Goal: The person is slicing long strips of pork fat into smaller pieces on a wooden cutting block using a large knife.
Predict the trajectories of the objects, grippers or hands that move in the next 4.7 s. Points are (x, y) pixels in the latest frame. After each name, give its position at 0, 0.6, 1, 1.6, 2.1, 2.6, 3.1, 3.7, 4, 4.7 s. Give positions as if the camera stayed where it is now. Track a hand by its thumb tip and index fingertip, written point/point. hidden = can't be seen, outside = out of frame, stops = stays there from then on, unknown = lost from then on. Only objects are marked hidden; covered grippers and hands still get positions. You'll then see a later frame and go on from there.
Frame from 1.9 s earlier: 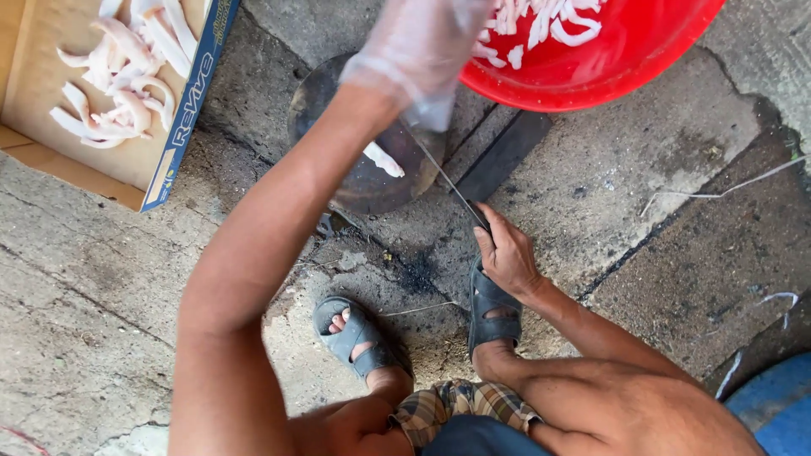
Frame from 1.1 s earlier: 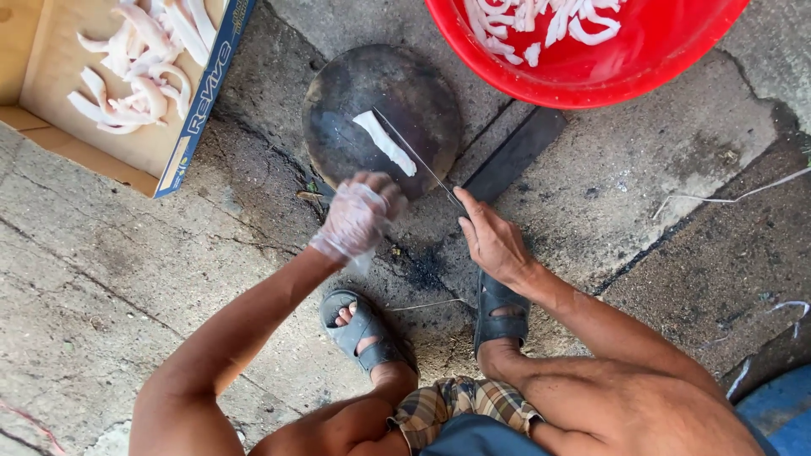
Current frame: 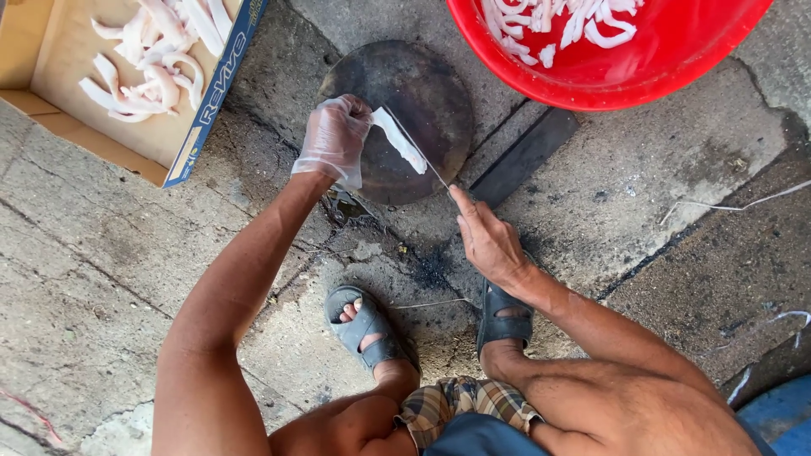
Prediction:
large kitchen knife: (433, 170) (435, 177) (429, 181) (430, 177) (428, 172) (425, 167) (393, 130) (406, 141) (410, 146) (438, 187)
pork fat strip with rind: (400, 141) (401, 139) (399, 136) (402, 139) (400, 139) (397, 137) (384, 127) (391, 132) (394, 135) (404, 149)
left hand: (371, 116)/(373, 116) (377, 134)/(382, 122) (398, 171)/(398, 153) (392, 166)/(396, 143) (397, 179)/(399, 149) (394, 176)/(400, 149) (383, 167)/(380, 150) (354, 127)/(352, 112) (384, 122)/(363, 123) (373, 120)/(364, 120)
right hand: (460, 221)/(449, 191) (458, 224)/(446, 193) (457, 234)/(440, 195) (465, 229)/(443, 191) (459, 220)/(441, 183) (456, 214)/(438, 177) (436, 186)/(408, 145) (456, 200)/(426, 154) (452, 206)/(429, 162) (478, 243)/(456, 199)

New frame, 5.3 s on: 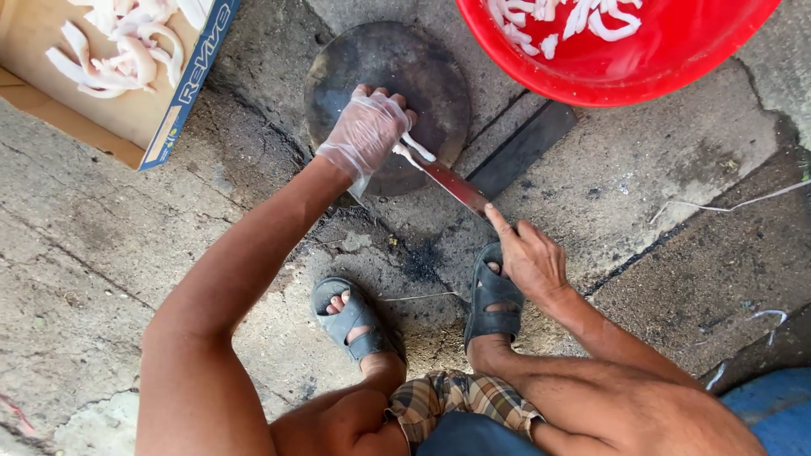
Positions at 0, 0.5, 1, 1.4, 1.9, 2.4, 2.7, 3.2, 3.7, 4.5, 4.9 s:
large kitchen knife: (464, 191) (471, 188) (474, 186) (471, 186) (428, 183) (410, 174) (409, 172) (404, 167) (402, 163) stops
pork fat strip with rind: (400, 151) (404, 141) (415, 140) (379, 135) (382, 141) stops
thin pork fat slice: (417, 146) (418, 111) (426, 92) stops
left hand: (394, 127)/(403, 126) (393, 89)/(401, 83) (406, 150)/(407, 137) (400, 189)/(408, 184) (348, 126)/(348, 119) (358, 124)/(354, 120) (360, 121)/(356, 120) (356, 117)/(358, 117) (324, 118)/(325, 129) (343, 122)/(356, 120) (355, 124)/(360, 118)
right hand: (505, 239)/(494, 207) (494, 238)/(498, 201) (501, 236)/(495, 202) (498, 237)/(491, 201) (456, 225)/(443, 192) (438, 214)/(420, 183) (438, 214)/(419, 182) (433, 216)/(414, 178) (431, 213)/(412, 169) (427, 213)/(419, 166) (434, 210)/(421, 163)

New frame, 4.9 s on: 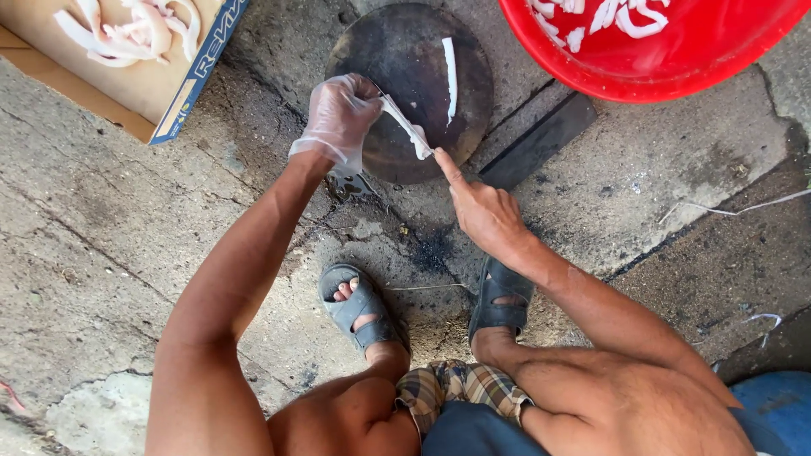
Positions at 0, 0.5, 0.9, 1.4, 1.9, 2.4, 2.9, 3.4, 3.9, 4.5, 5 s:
large kitchen knife: (427, 144) (416, 124) (419, 125) (416, 119) (418, 118) (418, 119) (420, 125) (421, 128) (432, 140) (433, 143) (439, 159)
left hand: (377, 106)/(383, 100) (371, 103)/(380, 102) (371, 97)/(378, 96) (431, 190)/(442, 182) (432, 178)/(436, 169) (433, 173)/(441, 158) (395, 111)/(386, 97) (384, 104)/(386, 94) stops
right hand: (453, 198)/(443, 150) (451, 186)/(437, 135) (450, 187)/(439, 137) (453, 174)/(434, 131) (455, 174)/(435, 128) (452, 179)/(434, 132) (449, 187)/(435, 140) (452, 193)/(439, 145) (452, 198)/(446, 150) (450, 202)/(448, 154) (454, 213)/(455, 167)

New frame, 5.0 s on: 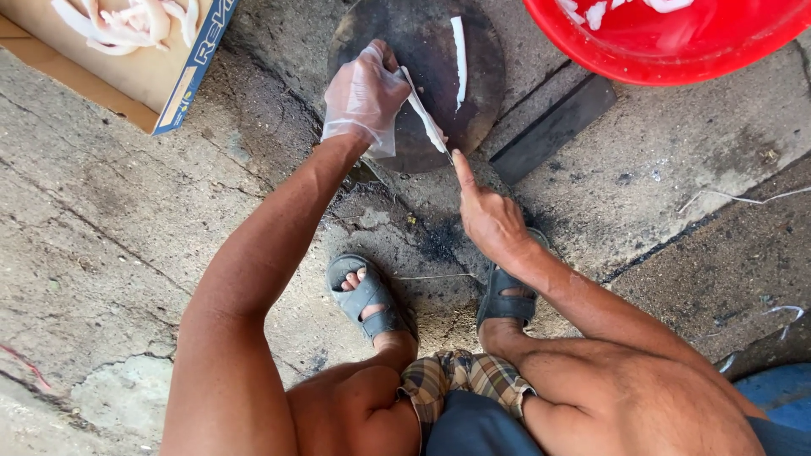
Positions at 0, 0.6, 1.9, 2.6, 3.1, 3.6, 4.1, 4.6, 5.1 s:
large kitchen knife: (446, 148) (456, 161) (473, 182) (457, 148) (456, 147) (474, 139) (448, 133) (445, 124) (437, 118)
pork fat strip with rind: (422, 111) (426, 117) (431, 129) (416, 100) stops
left hand: (393, 89)/(395, 76) (390, 88)/(402, 84) (411, 112)/(412, 106) (388, 52)/(385, 51) (387, 67)/(388, 55) (381, 70)/(383, 50) (380, 84)/(380, 63) (389, 74)/(389, 61) (384, 63)/(392, 67)
right hand: (462, 204)/(462, 156) (474, 223)/(473, 168) (490, 228)/(484, 189) (476, 196)/(478, 151) (476, 196)/(479, 151) (497, 197)/(500, 160) (471, 178)/(464, 136) (469, 178)/(463, 134) (470, 177)/(453, 132)

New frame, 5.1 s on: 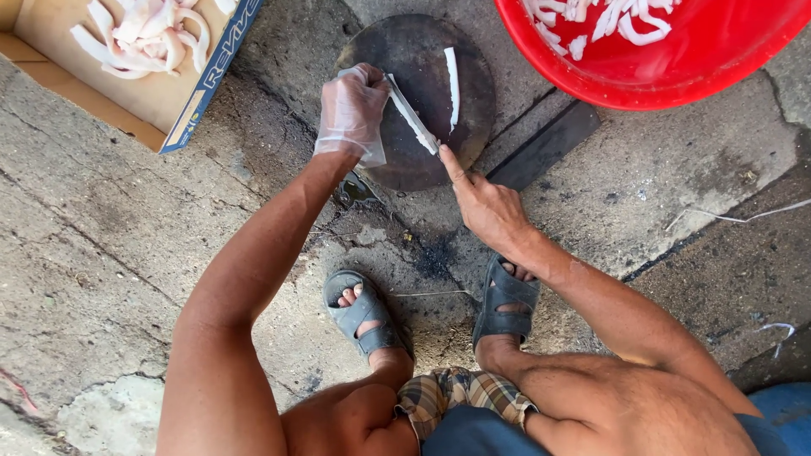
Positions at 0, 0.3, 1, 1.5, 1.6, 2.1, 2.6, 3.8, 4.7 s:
large kitchen knife: (431, 137) (423, 128) (423, 134) (460, 190) (472, 204) (492, 217) (465, 199) (453, 182) (473, 172)
pork fat strip with rind: (412, 118) (409, 117) (411, 125) (418, 137) (418, 136) (408, 140) (403, 136) (393, 147) (388, 164)
left hand: (381, 86)/(388, 89) (371, 88)/(387, 94) (381, 93)/(391, 97) (376, 87)/(390, 92) (377, 87)/(390, 90) (361, 92)/(375, 92) (376, 109)/(392, 92) (379, 153)/(388, 146) (390, 171)/(396, 173)
right hand: (462, 192)/(446, 150) (458, 190)/(438, 147) (458, 195)/(439, 151) (492, 251)/(477, 208) (501, 265)/(491, 219) (513, 268)/(511, 219) (490, 248)/(488, 202) (476, 239)/(467, 197) (499, 222)/(486, 184)

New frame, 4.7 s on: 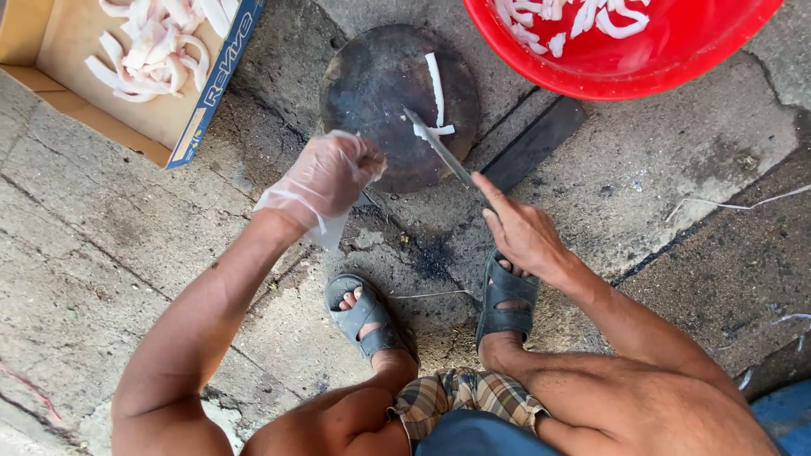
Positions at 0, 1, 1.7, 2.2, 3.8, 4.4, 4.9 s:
thin pork fat slice: (437, 89) (431, 76) (419, 88) (416, 108) hidden hidden hidden
short pork fat slice: (435, 130) (439, 121) (418, 126) (402, 130) hidden hidden hidden
left hand: (378, 171)/(385, 173) (441, 118)/(432, 92) (429, 124)/(423, 94) (409, 122)/(414, 105) (193, 41)/(202, 26) (161, 42)/(157, 37) (235, 92)/(235, 71)
right hand: (492, 219)/(477, 182) (492, 205)/(488, 171) (481, 215)/(475, 181) (495, 221)/(487, 187) outside/(504, 447) (654, 451)/(500, 423) unknown

